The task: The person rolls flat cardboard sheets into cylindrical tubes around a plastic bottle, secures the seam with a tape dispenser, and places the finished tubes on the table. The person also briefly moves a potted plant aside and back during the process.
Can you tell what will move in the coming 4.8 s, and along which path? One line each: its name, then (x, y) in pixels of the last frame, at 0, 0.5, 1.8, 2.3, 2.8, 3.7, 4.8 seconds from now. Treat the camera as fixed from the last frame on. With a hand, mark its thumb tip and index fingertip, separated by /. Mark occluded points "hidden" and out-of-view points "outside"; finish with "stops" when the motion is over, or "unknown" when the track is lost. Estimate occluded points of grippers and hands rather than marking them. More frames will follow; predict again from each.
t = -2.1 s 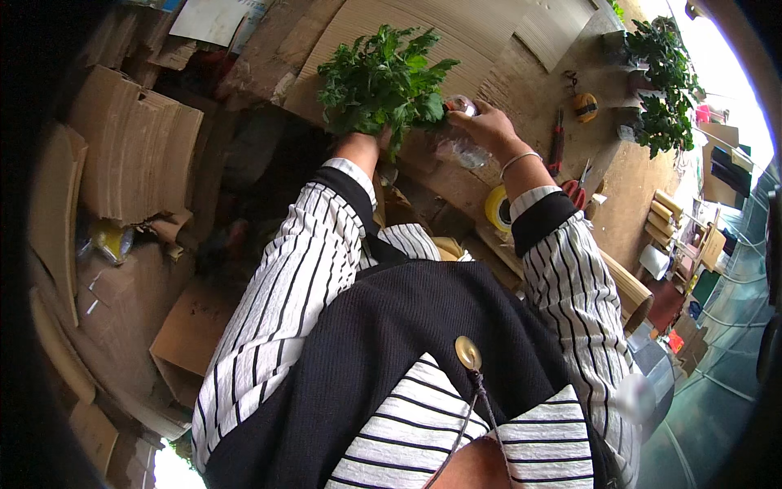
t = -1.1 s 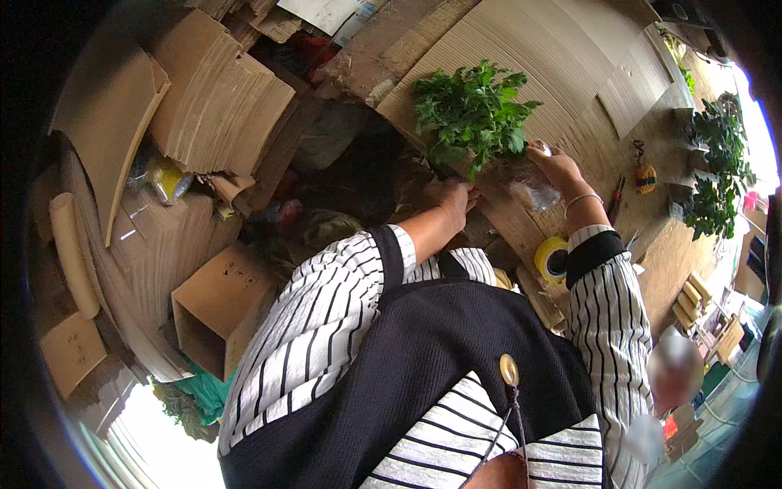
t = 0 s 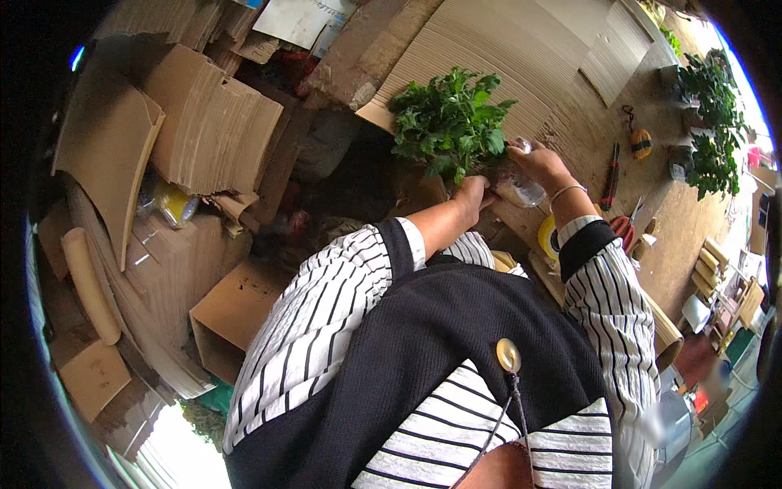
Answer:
leafy plant in plastic-wrapped pot: (457, 125) (459, 121) (475, 75) (485, 124) (484, 113) (470, 36) (500, 38)
corrugated cardboard wrapping sheet: (470, 55) (493, 62) (511, 50) (506, 48) (497, 54) (514, 35) (517, 21)
left hand: (485, 178)/(489, 174) (495, 176)/(500, 175) (520, 140)/(535, 116) (498, 119)/(478, 106) (486, 107)/(469, 105) (523, 94)/(500, 84) (535, 113)/(546, 74)
right hand: (518, 154)/(517, 143) (500, 193)/(529, 144) (520, 155)/(538, 118) (499, 170)/(534, 135) (521, 169)/(547, 123) (537, 133)/(548, 103) (548, 123)/(562, 83)

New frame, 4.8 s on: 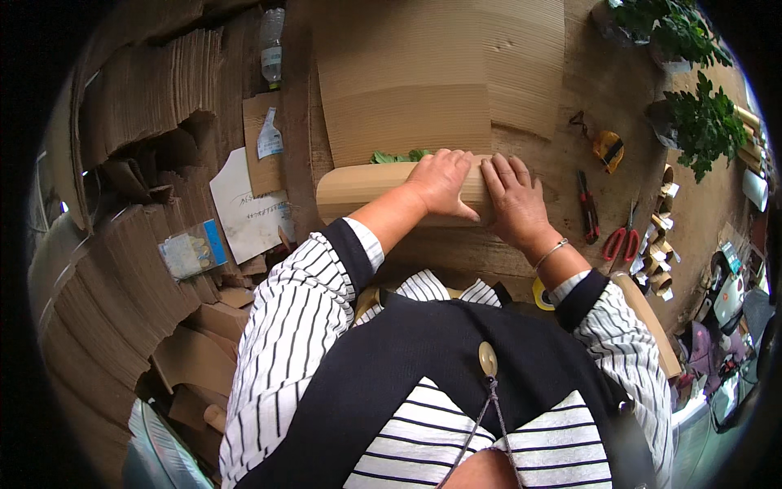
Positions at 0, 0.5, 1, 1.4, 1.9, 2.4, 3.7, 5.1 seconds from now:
leafy plant in plastic-wrapped pot: (401, 156) (457, 171) (512, 189) (501, 154) (500, 221) (505, 200) (510, 155) hidden
corrugated cardboard wrapping sheet: (401, 128) (412, 148) (432, 157) (415, 161) (420, 213) (422, 216) (409, 131) (393, 199)
left hand: (473, 216)/(468, 151) (429, 164)/(411, 165) (433, 147)/(425, 147) (456, 175)/(460, 131) (458, 236)/(465, 194) (468, 227)/(473, 191) (474, 175)/(487, 115) (471, 235)/(473, 167)
right hand: (491, 214)/(485, 163) (499, 215)/(486, 152) (495, 195)/(479, 140) (493, 161)/(519, 120) (480, 252)/(500, 203) (493, 247)/(491, 190) (493, 166)/(506, 118) (492, 231)/(488, 169)

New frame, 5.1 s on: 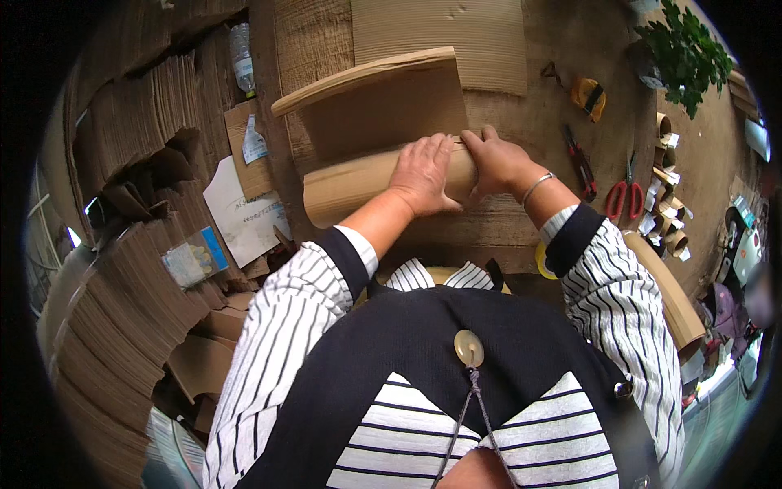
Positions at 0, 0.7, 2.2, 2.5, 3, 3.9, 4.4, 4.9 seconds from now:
leafy plant in plastic-wrapped pot: hidden hidden hidden (499, 150) (490, 179) (487, 176) (502, 196) (502, 193)
corrugated cardboard wrapping sheet: (373, 181) (401, 162) (408, 183) (410, 182) (409, 205) (389, 199) (391, 201) (396, 203)
red and black utility knife: (579, 163) (579, 163) (579, 163) (579, 163) (579, 163) (572, 143) (415, 179) (336, 193)
left hand: (459, 206)/(449, 137) (451, 157)/(456, 126) (395, 188)/(384, 151) (459, 171)/(428, 124) (452, 215)/(447, 166) (453, 212)/(444, 147) (469, 218)/(461, 158) (480, 211)/(477, 190)
right hand: (478, 199)/(465, 136) (481, 175)/(462, 108) (492, 168)/(453, 120) (490, 161)/(445, 106) (478, 216)/(478, 149) (568, 161)/(586, 137) (446, 180)/(422, 153) (369, 179)/(341, 179)

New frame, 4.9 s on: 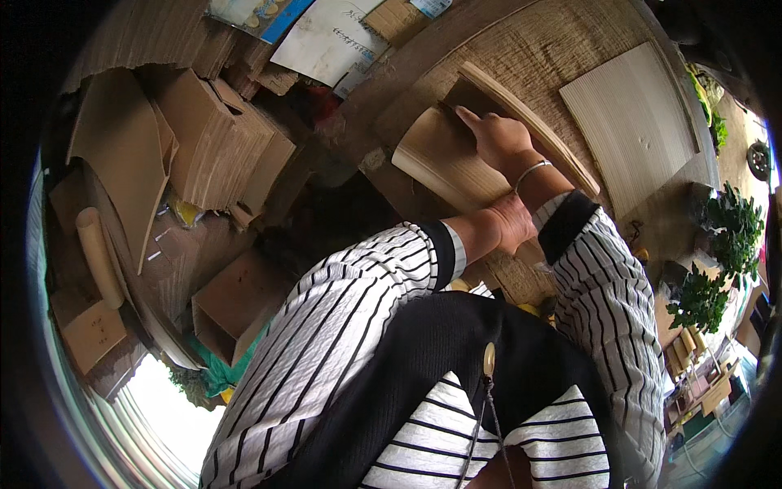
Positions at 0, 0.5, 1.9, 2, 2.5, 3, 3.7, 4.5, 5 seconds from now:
leafy plant in plastic-wrapped pot: (547, 253) (552, 252) (540, 242) (542, 242) hidden hidden (533, 255) (512, 274) (529, 244)
corrugated cardboard wrapping sheet: (458, 171) (466, 177) (467, 171) (466, 171) (467, 175) (479, 209) (460, 212) (445, 225) (481, 212)
curled cardboard offcut strip: hidden hidden outside (521, 2) stops
red and black utility knife: (458, 115) (526, 174) (610, 231) stops
yellow tape dispenser: (529, 311) (529, 311) (529, 311) (529, 311) (529, 311) (529, 311) (529, 311) (514, 334) (521, 316)
left hand: (516, 246)/(523, 230) (513, 242)/(544, 212) (498, 239)/(540, 201) (494, 242)/(535, 202) (532, 211)/(528, 188) (536, 207)/(534, 203) (495, 251)/(523, 233) (470, 271)/(506, 263) (514, 227)/(535, 208)
right hand: (482, 137)/(460, 109) (535, 186)/(521, 164) (550, 110)/(575, 81) (542, 184)/(569, 147) (516, 252)/(545, 209) (511, 261)/(535, 224) (490, 277)/(511, 262) (515, 347)/(540, 324) (519, 319)/(539, 318)

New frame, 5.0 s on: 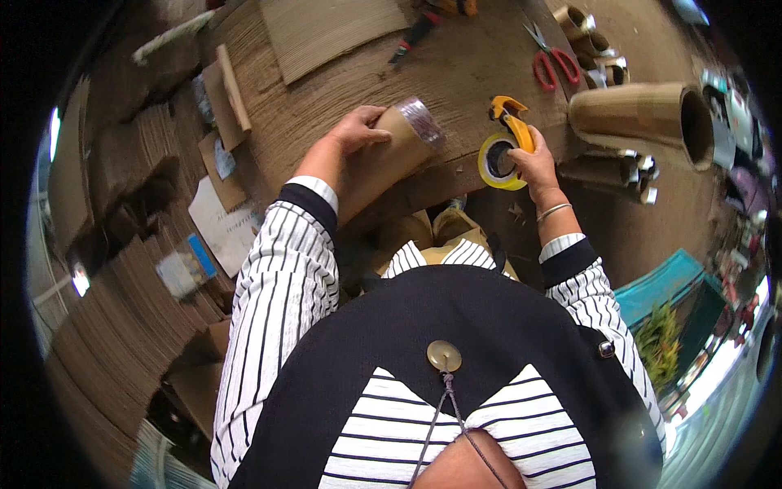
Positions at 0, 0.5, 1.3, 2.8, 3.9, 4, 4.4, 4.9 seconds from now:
leafy plant in plastic-wrapped pot: (422, 122) (406, 120) (452, 175) (440, 149) hidden hidden (436, 139) (426, 133)
corrugated cardboard wrapping sheet: (373, 165) (359, 167) (364, 167) (370, 206) (370, 206) (369, 209) (367, 209) (359, 199)
yellow tape dispenser: (505, 147) (499, 168) (512, 138) (514, 142) (434, 153) (436, 155) (473, 194) (455, 186)
left hand: (390, 137)/(388, 111) (369, 131)/(370, 111) (416, 194)/(431, 175) (428, 186)/(415, 153) (437, 178)/(426, 155) (438, 179)/(426, 156) (433, 181)/(420, 155) (427, 170)/(404, 128)
right hand: (510, 150)/(526, 125) (501, 174)/(517, 151) (452, 161)/(450, 153) (524, 146)/(518, 120) (431, 150)/(427, 116) (428, 152)/(425, 119) (486, 205)/(471, 158) (470, 217)/(459, 178)

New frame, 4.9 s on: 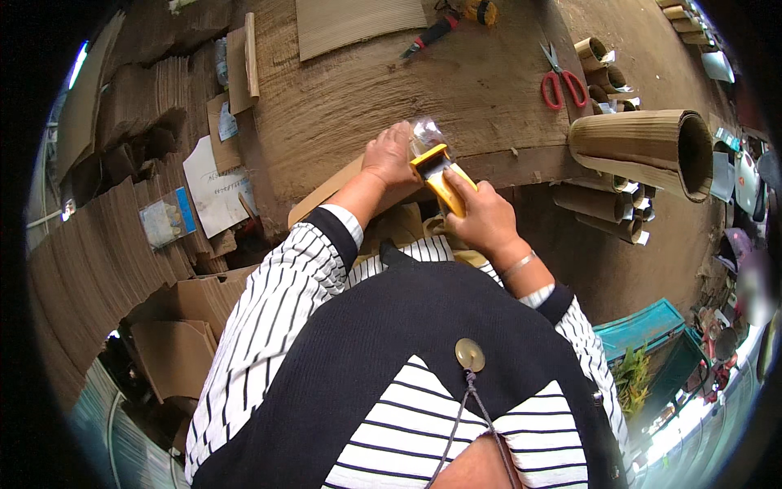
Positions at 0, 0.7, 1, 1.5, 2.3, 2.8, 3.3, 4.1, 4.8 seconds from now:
leafy plant in plastic-wrapped pot: (426, 131) (411, 112) (394, 86) (389, 83) (360, 57) (399, 124) (365, 99) (334, 74) (319, 68)
corrugated cardboard wrapping sheet: (348, 183) (360, 161) (316, 151) (340, 125) (322, 112) (342, 181) (298, 166) (301, 139) (286, 126)
yellow tape dispenser: (444, 183) (423, 156) (393, 109) (413, 132) (408, 104) (433, 172) (381, 126) (347, 100) (347, 95)
left hand: (420, 168)/(406, 122) (389, 135)/(388, 111) (389, 137)/(366, 86) (361, 102)/(367, 81) (345, 85)/(337, 43) (370, 149)/(389, 119) (366, 139)/(346, 91) (330, 112)/(312, 67) (304, 89)/(303, 62)
right hand: (453, 216)/(449, 176) (435, 192)/(428, 149) (405, 150)/(400, 107) (423, 168)/(414, 127) (427, 131)/(410, 100) (448, 202)/(435, 163) (405, 161)/(384, 119) (362, 126)/(348, 96) (361, 115)/(352, 92)

